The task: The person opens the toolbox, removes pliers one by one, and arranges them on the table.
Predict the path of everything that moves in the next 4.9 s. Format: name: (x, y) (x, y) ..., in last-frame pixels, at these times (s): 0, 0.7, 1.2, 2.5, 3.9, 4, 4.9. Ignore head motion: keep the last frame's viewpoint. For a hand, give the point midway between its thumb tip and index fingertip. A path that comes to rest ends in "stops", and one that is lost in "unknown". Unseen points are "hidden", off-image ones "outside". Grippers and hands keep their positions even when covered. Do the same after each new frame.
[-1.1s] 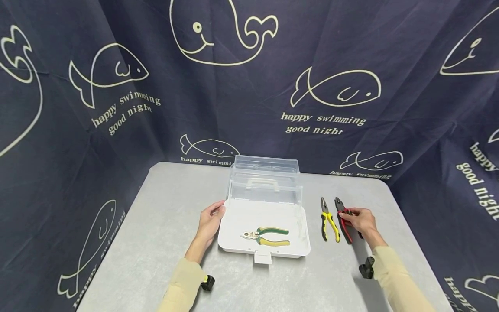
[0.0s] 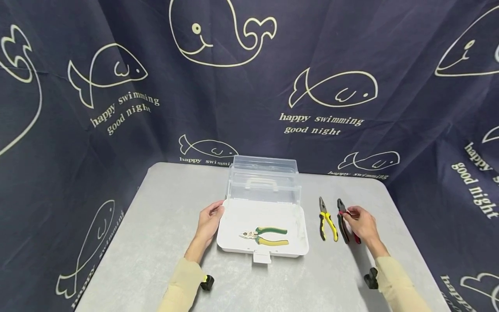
right hand: (352, 213) (350, 207) (343, 204) (322, 207) (295, 214) (292, 215) (277, 228)

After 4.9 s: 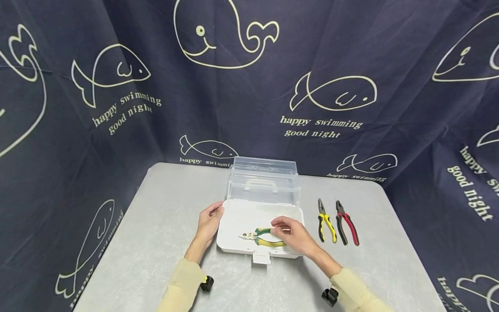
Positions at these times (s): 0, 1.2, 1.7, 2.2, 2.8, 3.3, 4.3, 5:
green and yellow pliers: (260, 237) (260, 237) (260, 236) (260, 237) (259, 238) (261, 233) (266, 229) (275, 225)
right hand: (277, 229) (268, 235) (266, 239) (265, 242) (263, 242) (262, 241) (266, 234) (273, 229)

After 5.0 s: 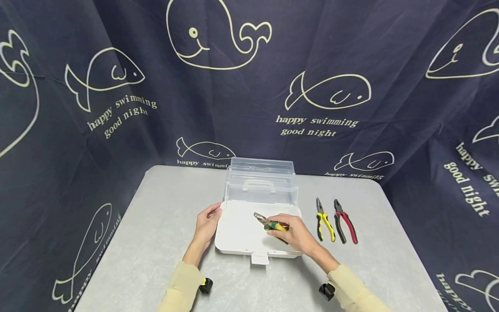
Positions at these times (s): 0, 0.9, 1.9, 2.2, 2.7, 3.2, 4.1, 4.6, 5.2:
green and yellow pliers: (273, 225) (291, 217) (313, 210) (318, 209) (331, 209) (345, 210) (359, 213) (364, 215) (366, 220)
right hand: (271, 229) (292, 217) (315, 209) (320, 207) (333, 206) (345, 207) (361, 210) (363, 212) (369, 219)

